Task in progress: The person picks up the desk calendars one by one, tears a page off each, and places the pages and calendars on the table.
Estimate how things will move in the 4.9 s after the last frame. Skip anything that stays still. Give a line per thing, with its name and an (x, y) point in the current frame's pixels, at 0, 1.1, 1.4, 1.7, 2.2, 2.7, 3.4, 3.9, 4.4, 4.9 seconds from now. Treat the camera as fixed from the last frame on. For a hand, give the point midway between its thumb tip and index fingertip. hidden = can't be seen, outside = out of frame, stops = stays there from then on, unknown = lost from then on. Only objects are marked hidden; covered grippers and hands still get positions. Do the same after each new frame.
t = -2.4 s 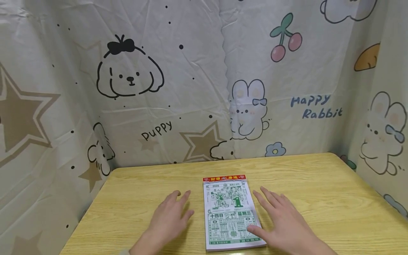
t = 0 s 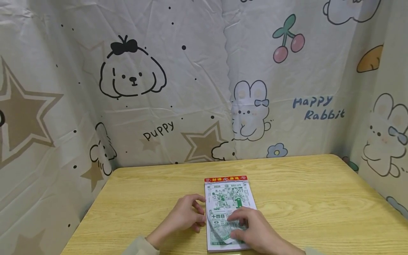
green and white calendar page: (232, 211) (233, 206) (234, 205) (236, 205) (242, 204) (243, 203) (244, 202) stops
right hand: (226, 224) (232, 210) (237, 206) (241, 202) (252, 195) (254, 194) (254, 194) (255, 196) stops

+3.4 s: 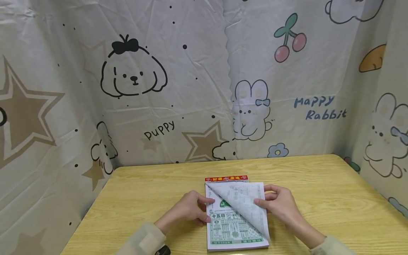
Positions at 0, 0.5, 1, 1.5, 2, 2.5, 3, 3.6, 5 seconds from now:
green and white calendar page: (244, 202) (245, 202) (246, 202) (247, 202) (247, 202) (248, 202) (250, 202) (250, 203) (255, 205)
right hand: (255, 194) (256, 195) (257, 196) (257, 196) (258, 197) (260, 197) (262, 197) (260, 191) (266, 194)

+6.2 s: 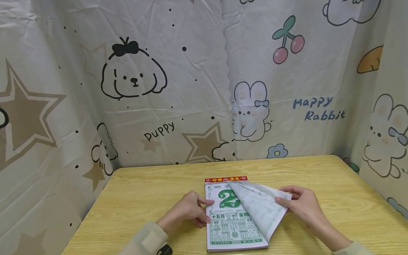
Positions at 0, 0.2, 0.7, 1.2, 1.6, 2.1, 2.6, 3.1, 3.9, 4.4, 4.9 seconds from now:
green and white calendar page: (260, 205) (261, 205) (262, 205) (266, 205) (267, 205) (268, 205) (271, 206) (274, 205) (281, 204) (286, 202) (294, 201)
right hand: (275, 193) (276, 194) (278, 193) (283, 194) (284, 194) (286, 195) (288, 195) (293, 195) (303, 196) (309, 194) (318, 191)

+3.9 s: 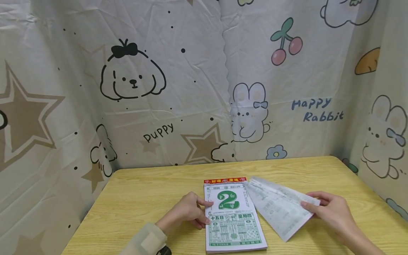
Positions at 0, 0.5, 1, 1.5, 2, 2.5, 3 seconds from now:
green and white calendar page: (280, 205) (285, 203) (293, 202) (308, 190) (305, 182) (299, 209) (293, 209)
right hand: (302, 197) (308, 195) (317, 192) (334, 184) (314, 187) (272, 211) (276, 206)

